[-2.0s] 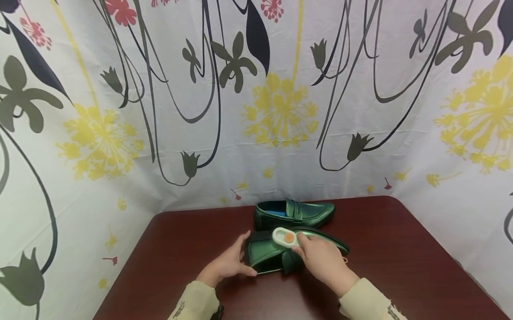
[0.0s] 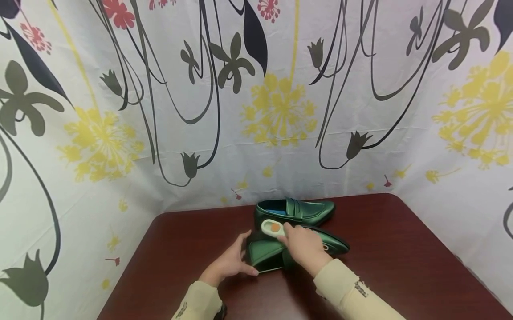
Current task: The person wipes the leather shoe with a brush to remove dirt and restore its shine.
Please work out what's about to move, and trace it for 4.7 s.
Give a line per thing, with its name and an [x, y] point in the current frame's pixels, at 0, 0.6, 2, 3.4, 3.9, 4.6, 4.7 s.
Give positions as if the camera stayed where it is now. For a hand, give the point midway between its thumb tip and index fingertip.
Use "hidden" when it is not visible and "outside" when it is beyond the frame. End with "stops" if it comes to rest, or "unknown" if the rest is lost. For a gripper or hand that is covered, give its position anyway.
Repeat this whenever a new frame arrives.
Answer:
shiny green leather loafer: [285, 252] [292, 250] [295, 249] [294, 249] [293, 252] [302, 237] [303, 239]
white and orange shoe brush: [277, 229] [290, 226] [350, 239] [316, 240] [300, 239] [261, 252] [259, 252]
right hand: [288, 238] [301, 234] [358, 250] [326, 245] [311, 245] [271, 250] [268, 250]

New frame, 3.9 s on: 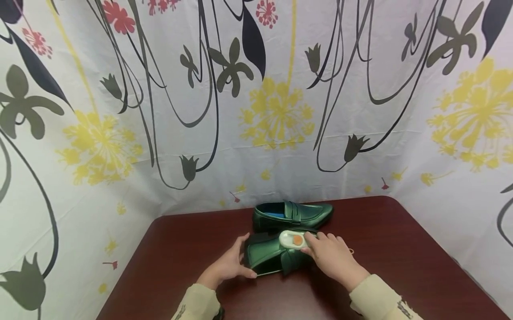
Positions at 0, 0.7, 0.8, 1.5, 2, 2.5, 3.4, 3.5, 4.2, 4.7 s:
shiny green leather loafer: [292, 254] [301, 239] [301, 241] [302, 238] [291, 253] stops
white and orange shoe brush: [298, 241] [260, 254] [257, 255] [262, 245] [287, 232] [324, 231] [358, 246] [360, 248] [344, 236] [316, 226]
right hand: [309, 247] [269, 253] [267, 253] [273, 246] [297, 234] [334, 235] [367, 251] [368, 252] [353, 240] [325, 231]

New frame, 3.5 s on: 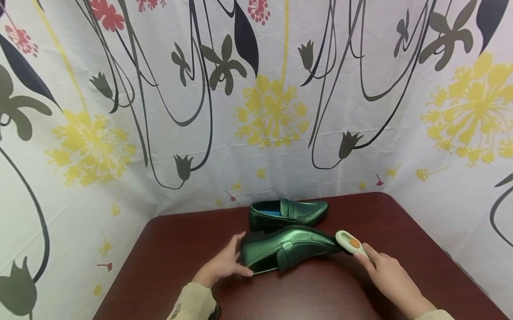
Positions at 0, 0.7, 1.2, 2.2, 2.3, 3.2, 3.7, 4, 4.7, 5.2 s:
shiny green leather loafer: [290, 249] [289, 249] [289, 248] [275, 253] [293, 235] [295, 237] [285, 255] [286, 253] [289, 249] [289, 249]
white and orange shoe brush: [354, 244] [339, 233] [311, 223] [263, 236] [258, 239] [258, 251] [276, 239] [283, 239] [321, 240] [343, 247]
right hand: [363, 248] [347, 237] [320, 228] [273, 238] [269, 240] [268, 250] [286, 241] [293, 241] [330, 244] [353, 251]

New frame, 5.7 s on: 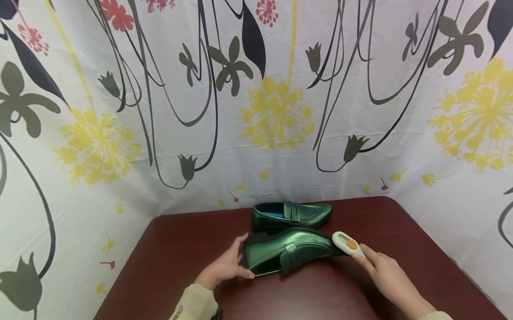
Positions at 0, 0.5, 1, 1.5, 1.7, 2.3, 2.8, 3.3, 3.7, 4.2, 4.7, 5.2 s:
shiny green leather loafer: [293, 251] [292, 251] [292, 251] [286, 254] [283, 255] [299, 239] [297, 239] [288, 257] [286, 257] [289, 254] [292, 252] [293, 251]
white and orange shoe brush: [352, 245] [333, 236] [300, 229] [278, 234] [270, 238] [258, 248] [258, 256] [279, 247] [283, 245] [295, 243] [320, 243] [345, 243]
right hand: [361, 250] [341, 239] [309, 233] [289, 242] [281, 244] [268, 250] [269, 256] [289, 250] [293, 248] [304, 245] [330, 245] [353, 247]

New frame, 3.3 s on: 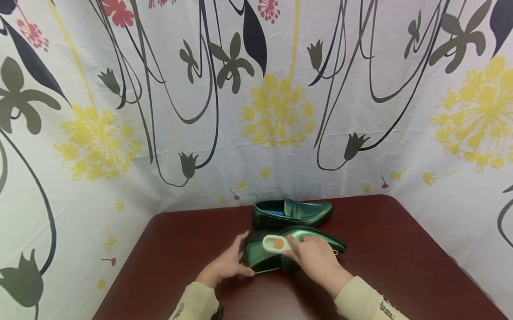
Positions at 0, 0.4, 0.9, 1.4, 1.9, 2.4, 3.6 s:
shiny green leather loafer: [289, 254] [287, 255] [289, 252] [292, 249] [293, 249] [295, 252] [295, 241]
white and orange shoe brush: [280, 244] [283, 242] [296, 241] [320, 240] [345, 241] [352, 237] [360, 237]
right hand: [290, 248] [294, 246] [305, 243] [330, 243] [353, 245] [359, 243] [371, 247]

